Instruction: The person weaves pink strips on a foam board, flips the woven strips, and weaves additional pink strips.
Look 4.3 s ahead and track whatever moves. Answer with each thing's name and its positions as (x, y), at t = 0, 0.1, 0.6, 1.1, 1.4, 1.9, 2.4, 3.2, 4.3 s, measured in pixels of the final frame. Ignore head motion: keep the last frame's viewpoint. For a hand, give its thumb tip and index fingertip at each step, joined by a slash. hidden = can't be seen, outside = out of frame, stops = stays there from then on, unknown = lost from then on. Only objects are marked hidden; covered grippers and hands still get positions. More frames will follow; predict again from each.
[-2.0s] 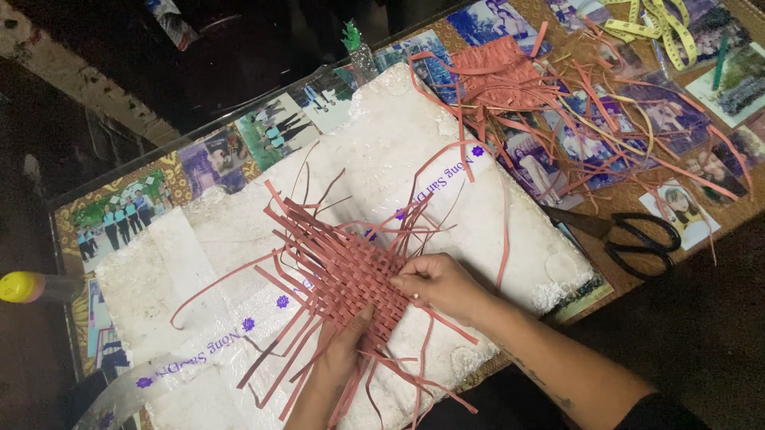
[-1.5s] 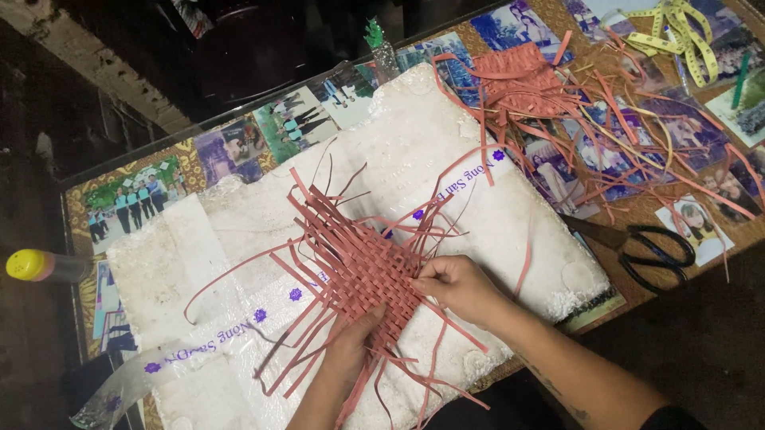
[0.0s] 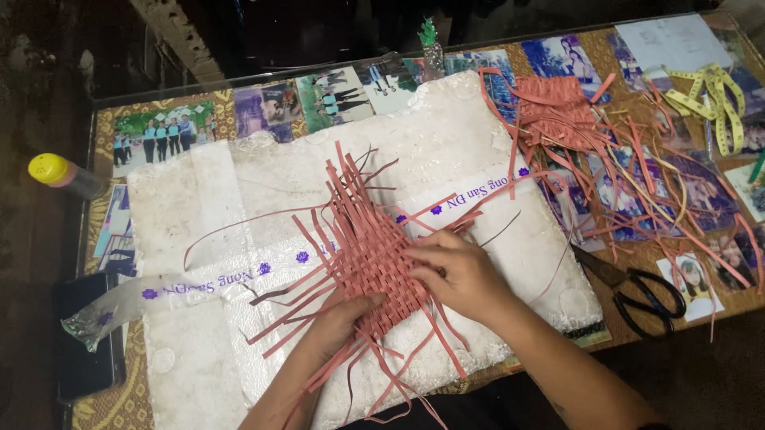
partly woven pink strip panel: (378, 269) (377, 269) (385, 267) (390, 268) (398, 272) (401, 272) (408, 277) (378, 283) (374, 289)
left hand: (374, 299)/(386, 294) (376, 298)/(388, 292) (380, 295)/(392, 291) (397, 292)/(408, 281) (406, 294)/(393, 316) (405, 299)/(410, 292) (413, 302)/(395, 321) (318, 330)/(292, 282) (375, 279)/(375, 261)
right hand: (414, 273)/(402, 250) (408, 269)/(399, 250) (415, 272)/(411, 265) (422, 269)/(425, 269) (424, 249)/(429, 252) (431, 271)/(419, 256) (430, 272)/(422, 280) (405, 298)/(406, 279) (404, 297)/(395, 277)

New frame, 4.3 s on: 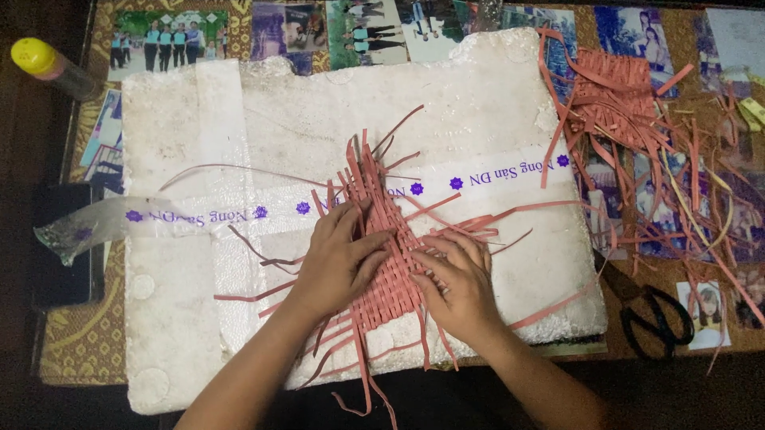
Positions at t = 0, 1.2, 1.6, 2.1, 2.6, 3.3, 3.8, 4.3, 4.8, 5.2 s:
partly woven pink strip panel: (385, 262) (375, 264) (380, 264) (372, 267) (378, 276) (386, 274) (392, 270) (395, 271) (399, 278) (399, 279)
left hand: (388, 251)/(390, 231) (381, 263)/(395, 244) (372, 259)/(368, 245) (356, 257)/(333, 231) (356, 244)/(340, 209) (387, 276)/(391, 284) (389, 272)/(403, 270) (398, 274)/(412, 270) (399, 278)/(414, 278) (402, 285)/(418, 282)
right hand: (415, 275)/(409, 253) (408, 268)/(400, 251) (408, 262)/(399, 261) (422, 278)/(414, 277) (437, 287)/(432, 284) (420, 277)/(413, 273) (423, 282)/(419, 298) (423, 274)/(417, 282) (424, 277)/(421, 286) (424, 280)/(424, 289)

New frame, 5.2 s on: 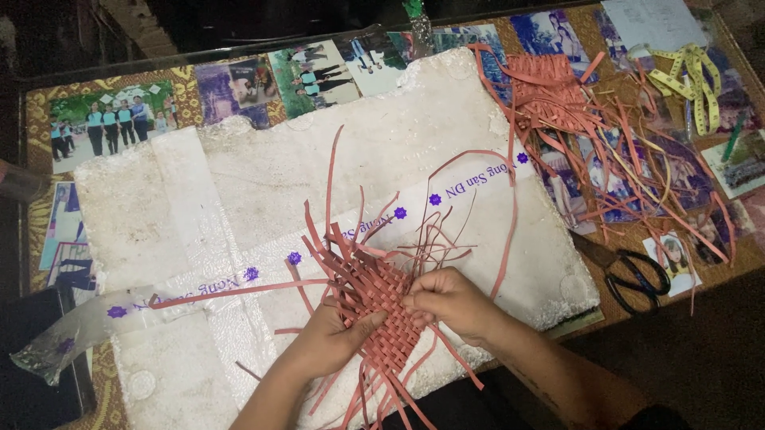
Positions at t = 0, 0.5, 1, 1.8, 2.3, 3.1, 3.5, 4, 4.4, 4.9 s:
partly woven pink strip panel: (381, 307) (382, 305) (380, 310) (377, 305) (375, 307) (373, 305) (376, 302) (376, 303) (374, 296) (356, 298)
left hand: (385, 314)/(400, 306) (384, 314)/(396, 300) (387, 322)/(397, 293) (381, 316)/(390, 296) (378, 317)/(390, 295) (379, 317)/(385, 288) (378, 314)/(384, 290) (379, 314)/(386, 286) (372, 304)/(378, 274) (347, 281)/(272, 233)
right hand: (406, 300)/(408, 309) (401, 301)/(423, 316) (401, 303)/(413, 320) (411, 308)/(407, 308) (404, 307)/(407, 316) (400, 301)/(407, 315) (407, 300)/(413, 313) (400, 299)/(409, 313) (406, 282)/(402, 276) (377, 270)/(357, 260)

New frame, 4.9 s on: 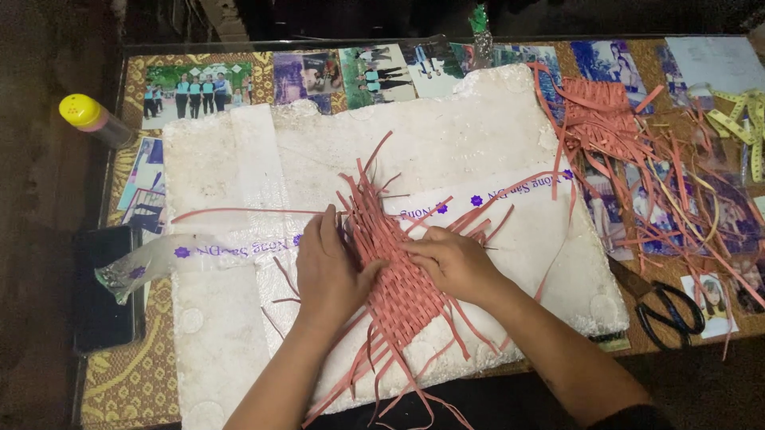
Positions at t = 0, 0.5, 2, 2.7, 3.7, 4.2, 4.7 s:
partly woven pink strip panel: (394, 281) (396, 284) (397, 294) (404, 301) (420, 300) (427, 314) (429, 322)
left hand: (390, 262)/(331, 207) (423, 335)/(408, 277) (399, 305)/(390, 288) (386, 270)/(377, 271) (417, 262)/(425, 269) (419, 275)/(409, 296) (424, 287)/(433, 279)
right hand: (416, 259)/(399, 247) (403, 260)/(403, 269) (418, 270)/(404, 265) (421, 281)/(418, 278) (444, 297)/(433, 289) (436, 297)/(440, 303) (433, 303)/(441, 310)

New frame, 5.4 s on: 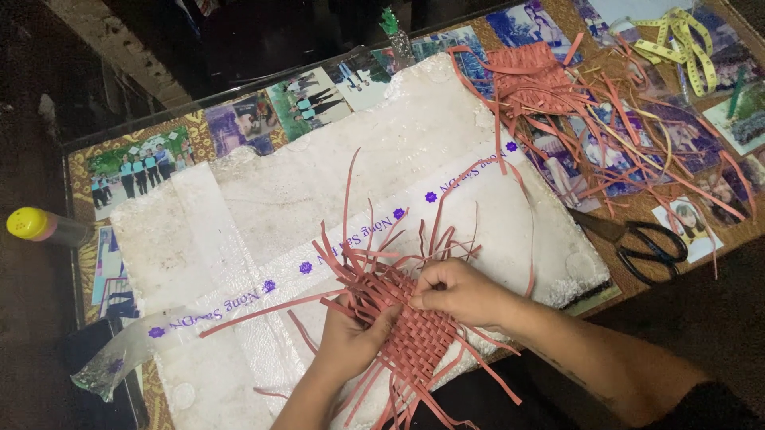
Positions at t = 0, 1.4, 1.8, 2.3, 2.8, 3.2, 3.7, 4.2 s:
partly woven pink strip panel: (409, 326) (405, 324) (406, 320) (376, 300) (365, 309) (369, 315) (362, 327) (367, 328)
left hand: (398, 305)/(402, 297) (397, 309)/(399, 295) (400, 307)/(402, 298) (372, 274)/(365, 253) (364, 343)/(346, 318) (381, 336)/(341, 311) (428, 374)/(392, 327) (423, 375)/(393, 327)
right hand: (412, 302)/(421, 306) (413, 309)/(423, 308) (413, 302)/(430, 301) (395, 265)/(383, 246) (383, 278)/(377, 265) (389, 271)/(388, 279) (377, 291)/(386, 294) (391, 292)/(401, 300)

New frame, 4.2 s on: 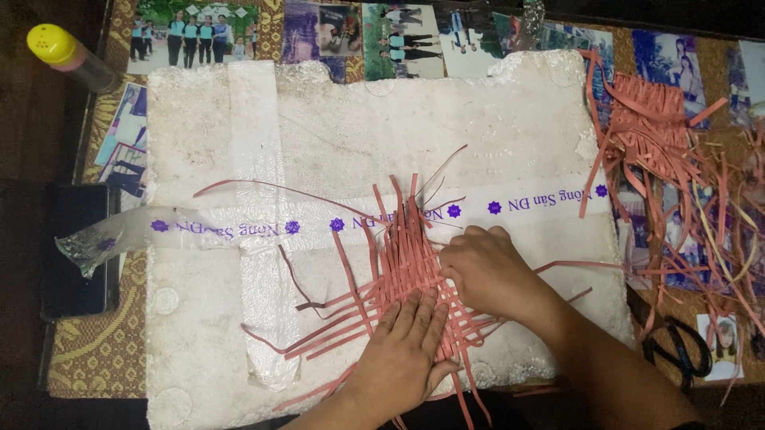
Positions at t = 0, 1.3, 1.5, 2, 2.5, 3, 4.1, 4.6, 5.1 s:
left hand: (459, 365)/(444, 306) (417, 317)/(387, 278) (416, 312)/(383, 279) (421, 310)/(380, 274) (421, 315)/(379, 280) (425, 317)/(385, 273) (449, 331)/(434, 281) (440, 324)/(438, 280) (433, 323)/(428, 301)
right hand: (450, 270)/(456, 282) (426, 283)/(410, 273) (425, 283)/(410, 274) (427, 278)/(407, 272) (424, 284)/(407, 280) (445, 263)/(434, 249) (456, 273)/(440, 273) (461, 277)/(457, 283) (442, 279)/(430, 271)

